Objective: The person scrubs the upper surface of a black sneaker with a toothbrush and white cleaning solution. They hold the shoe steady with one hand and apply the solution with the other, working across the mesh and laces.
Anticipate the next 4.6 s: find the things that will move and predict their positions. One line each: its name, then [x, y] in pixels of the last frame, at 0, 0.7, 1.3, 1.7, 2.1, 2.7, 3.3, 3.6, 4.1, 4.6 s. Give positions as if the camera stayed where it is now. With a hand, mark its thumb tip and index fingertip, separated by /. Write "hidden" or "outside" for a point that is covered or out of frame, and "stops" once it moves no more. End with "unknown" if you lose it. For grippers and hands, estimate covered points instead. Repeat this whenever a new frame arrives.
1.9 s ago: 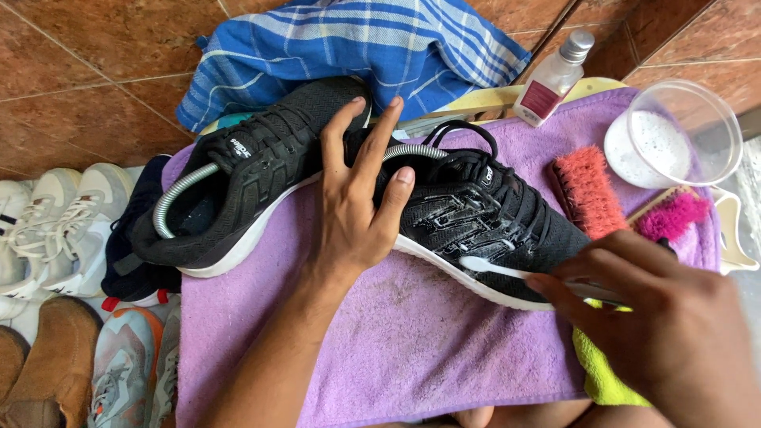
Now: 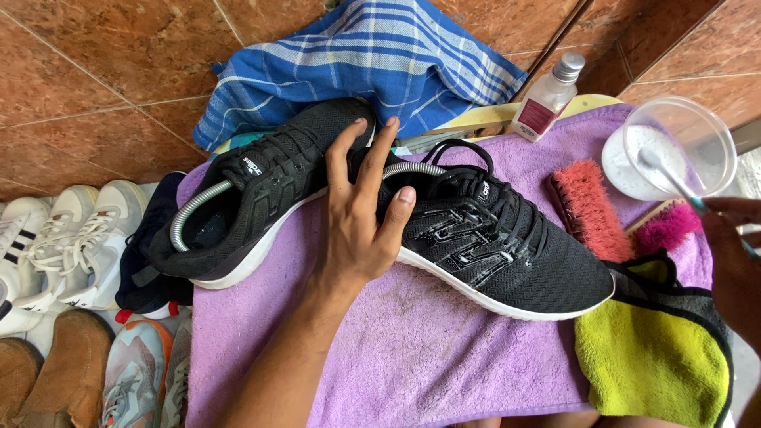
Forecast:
white and teal toothbrush: [696, 202] [611, 243] [551, 234] [555, 239] [563, 236] [563, 240] [579, 225] [585, 218] [567, 226] [508, 233]
black sneaker with white sole: [487, 241] [484, 239] [470, 224] [471, 225] [474, 224] [476, 224] [476, 223] [477, 220] [471, 220] [456, 220]
left hand: [408, 191]/[392, 126] [391, 187]/[384, 156] [371, 171]/[373, 160] [364, 169]/[370, 163] [366, 168]/[369, 156] [427, 199]/[368, 142] [423, 199]/[369, 150] [421, 207]/[368, 139] [410, 201]/[365, 158] [402, 230]/[367, 160]
right hand: [705, 205]/[703, 209] [632, 257]/[617, 239] [531, 232]/[553, 227] [529, 245]/[555, 236] [537, 236]/[558, 230] [514, 257]/[567, 236] [523, 248]/[578, 227] [529, 242]/[586, 222] [504, 245]/[556, 231] [445, 268]/[497, 233]

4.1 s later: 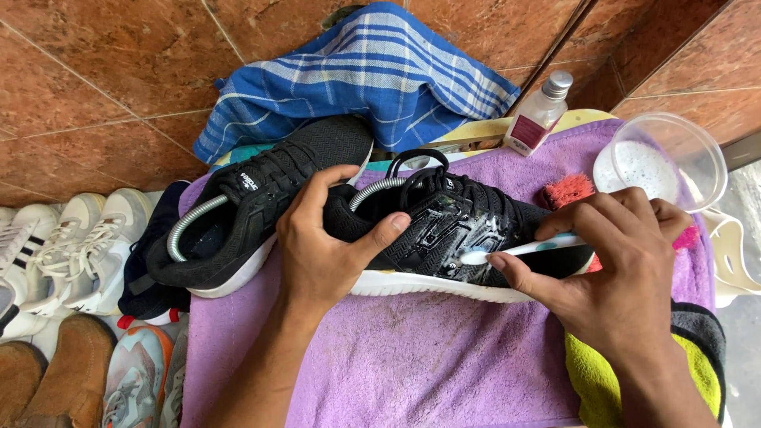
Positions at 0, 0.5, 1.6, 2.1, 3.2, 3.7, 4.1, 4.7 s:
white and teal toothbrush: [553, 243] [495, 249] [538, 240] [530, 225] [486, 240] [519, 246] [520, 218] [523, 216]
black sneaker with white sole: [459, 235] [444, 236] [451, 241] [449, 243] [447, 237] [446, 242] stops
left hand: [399, 217]/[357, 174] [391, 246]/[358, 176] [385, 244]/[353, 177] [386, 248]/[358, 183] [366, 234]/[357, 187] [368, 236]/[362, 187] [367, 236]/[364, 190] [349, 225]/[362, 191]
right hand: [492, 260]/[542, 247] [434, 282]/[485, 248] [470, 246]/[537, 233] [462, 236]/[525, 224] [415, 253]/[470, 239] [453, 260]/[501, 241] [452, 220]/[509, 218] [454, 208]/[516, 210]

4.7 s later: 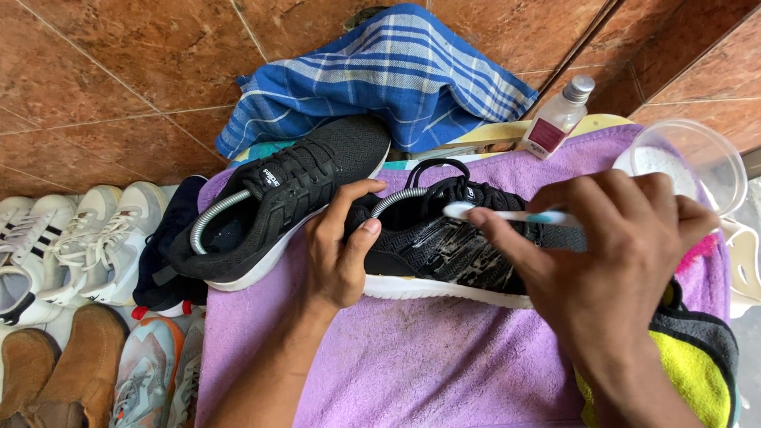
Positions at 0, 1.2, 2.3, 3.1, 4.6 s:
white and teal toothbrush: [545, 218] [589, 270] [613, 255] [615, 252] [618, 267]
black sneaker with white sole: [466, 243] [484, 245] stops
right hand: [475, 207]/[538, 211] [526, 291]/[565, 278] [557, 268]/[598, 258] [557, 263]/[604, 253] [565, 276]/[606, 276]

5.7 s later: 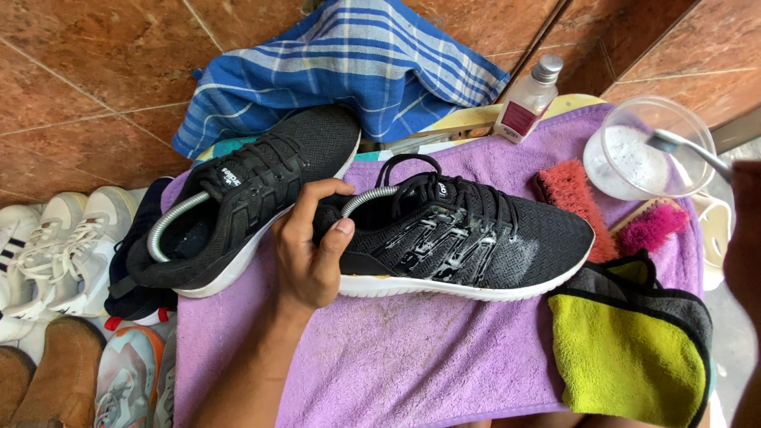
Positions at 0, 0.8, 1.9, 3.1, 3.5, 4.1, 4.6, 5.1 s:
white and teal toothbrush: hidden [588, 246] [571, 227] [559, 243] [586, 232] [570, 232] [603, 219] [599, 225]

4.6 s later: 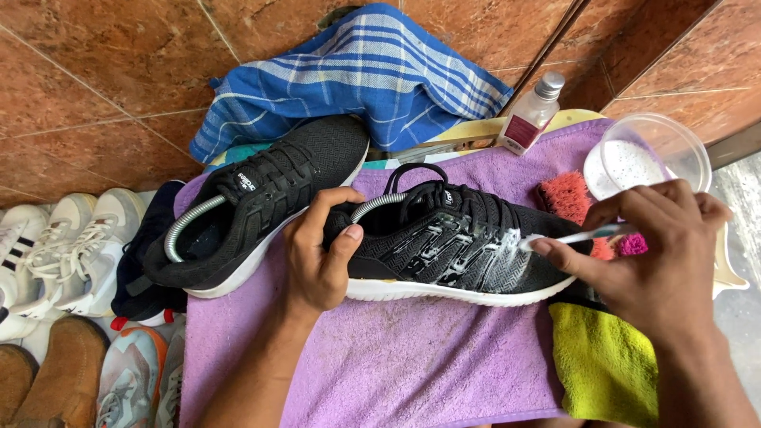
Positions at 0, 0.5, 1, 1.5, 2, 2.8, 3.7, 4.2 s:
white and teal toothbrush: [601, 232] [597, 237] [586, 249] [547, 260] [528, 265] [535, 263] [537, 256] [535, 235]
right hand: [533, 271]/[573, 247] [528, 281]/[573, 253] [528, 289]/[565, 260] [494, 284]/[534, 261] [476, 287]/[518, 262] [478, 283]/[524, 259] [476, 283]/[523, 258] [472, 261]/[523, 238]

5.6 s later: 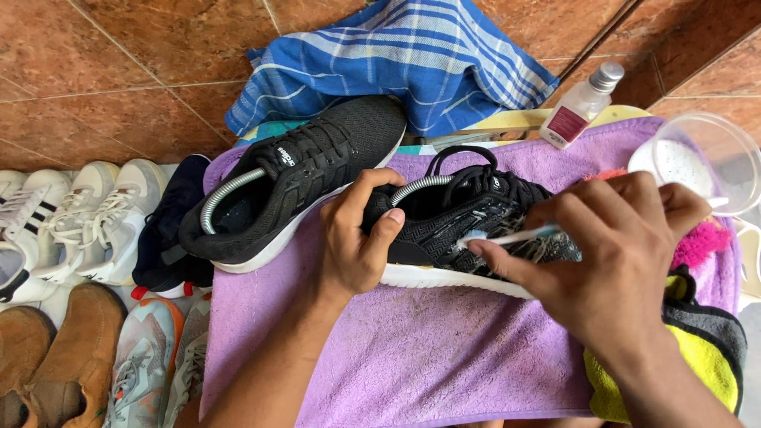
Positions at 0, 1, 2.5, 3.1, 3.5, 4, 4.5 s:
white and teal toothbrush: [547, 231] [549, 212] [512, 230] [501, 220] [552, 194] [517, 247] [512, 261]
left hand: [396, 212]/[402, 186] [395, 212]/[401, 186] [386, 208]/[402, 186] stops
right hand: [478, 239]/[541, 220] [458, 229]/[521, 211] [448, 232]/[507, 211] [437, 225]/[491, 210] [461, 199]/[526, 188] [453, 255]/[501, 236] [455, 277]/[497, 253]

